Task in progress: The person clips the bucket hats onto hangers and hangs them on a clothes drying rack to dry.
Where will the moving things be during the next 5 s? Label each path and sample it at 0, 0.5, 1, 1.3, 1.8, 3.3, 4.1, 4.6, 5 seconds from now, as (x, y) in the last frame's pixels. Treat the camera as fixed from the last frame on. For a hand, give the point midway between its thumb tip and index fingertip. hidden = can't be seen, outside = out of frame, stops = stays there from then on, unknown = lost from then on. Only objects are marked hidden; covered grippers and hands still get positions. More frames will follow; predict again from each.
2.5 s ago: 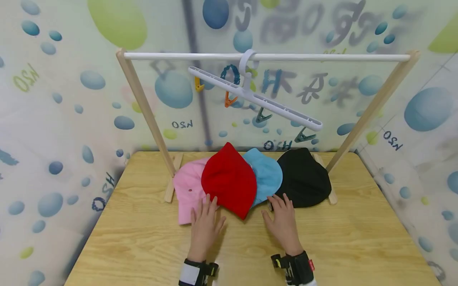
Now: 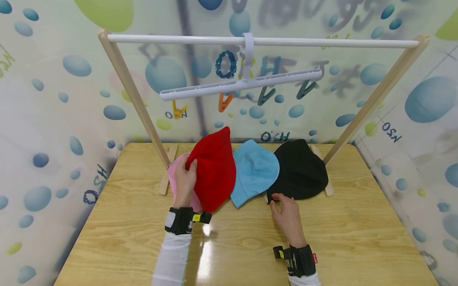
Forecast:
red bucket hat: (213, 168) (204, 160) (200, 152) (197, 151) (197, 153) (182, 162) stops
left hand: (191, 158) (186, 148) (181, 139) (178, 139) (180, 137) (164, 145) (160, 146) (159, 147) (165, 147)
right hand: (269, 199) (269, 200) (265, 190) (258, 183) (243, 169) (193, 133) (185, 123) stops

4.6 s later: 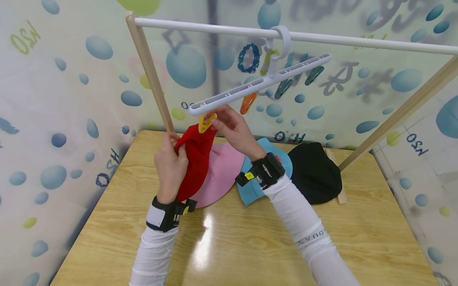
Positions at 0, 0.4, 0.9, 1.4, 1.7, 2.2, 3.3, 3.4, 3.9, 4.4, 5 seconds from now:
red bucket hat: (195, 157) (198, 159) (201, 161) (203, 161) (203, 161) (204, 161) (205, 160) (204, 160) (195, 151) (185, 147) (176, 147)
white hanger with colored clips: (270, 80) (272, 79) (277, 80) (280, 81) (280, 81) (284, 83) (279, 80) (279, 80) (229, 66) stops
left hand: (176, 139) (182, 139) (187, 138) (190, 137) (191, 137) (192, 137) (192, 132) (191, 132) (182, 126) (167, 121) (155, 123)
right hand: (206, 116) (207, 119) (205, 122) (205, 125) (205, 120) (206, 116) (205, 115) (206, 115) (223, 133) (231, 149) (238, 153)

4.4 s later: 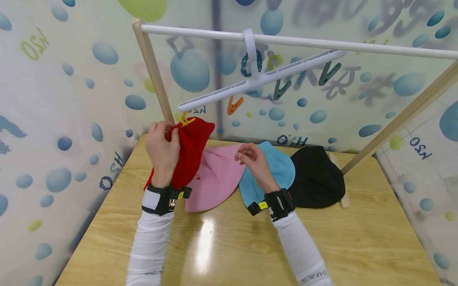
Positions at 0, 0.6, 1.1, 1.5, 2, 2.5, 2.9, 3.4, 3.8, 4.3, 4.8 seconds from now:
red bucket hat: (189, 150) (178, 150) (179, 149) (180, 149) (182, 150) (187, 151) (190, 151) (186, 149) stops
left hand: (171, 125) (159, 126) (158, 129) (161, 128) (165, 128) (170, 130) (171, 137) (205, 161) (207, 170) (197, 170) (186, 170)
right hand: (234, 152) (241, 156) (245, 159) (247, 161) (249, 164) (253, 166) (254, 169) (251, 173) (252, 177) (252, 180) (251, 182)

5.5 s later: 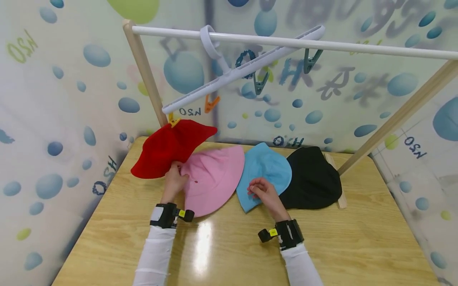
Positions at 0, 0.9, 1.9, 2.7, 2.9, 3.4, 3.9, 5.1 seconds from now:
pink bucket hat: (212, 178) (217, 178) (221, 175) (223, 170) (222, 169) (217, 167) (213, 165) (209, 166)
left hand: (180, 171) (187, 163) (198, 157) (198, 151) (198, 150) (195, 146) stops
right hand: (247, 185) (247, 187) (246, 188) (246, 186) (246, 187) (245, 187) (245, 185) (238, 165)

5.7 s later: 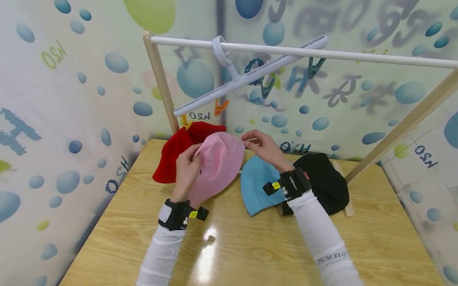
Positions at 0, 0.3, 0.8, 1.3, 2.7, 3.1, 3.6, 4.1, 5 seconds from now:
pink bucket hat: (217, 164) (216, 164) (216, 164) (214, 163) (220, 155) (221, 150) (219, 146) (221, 145) (224, 144)
left hand: (199, 148) (198, 148) (199, 148) (197, 148) (207, 135) (210, 126) (207, 121) stops
right hand: (240, 141) (235, 121) (226, 106) (221, 109) (217, 104) (216, 103) (215, 103) (220, 106) (258, 138)

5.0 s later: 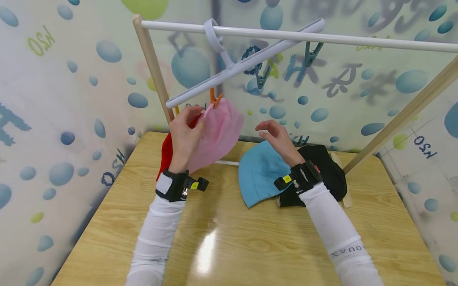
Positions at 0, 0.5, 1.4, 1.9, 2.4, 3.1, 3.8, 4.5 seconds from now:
left hand: (199, 112) (204, 116) (222, 129) (233, 140) (243, 153) (253, 167) (273, 181) (269, 190)
right hand: (256, 130) (258, 135) (269, 144) (275, 146) (281, 149) (283, 154) (284, 157) (283, 158)

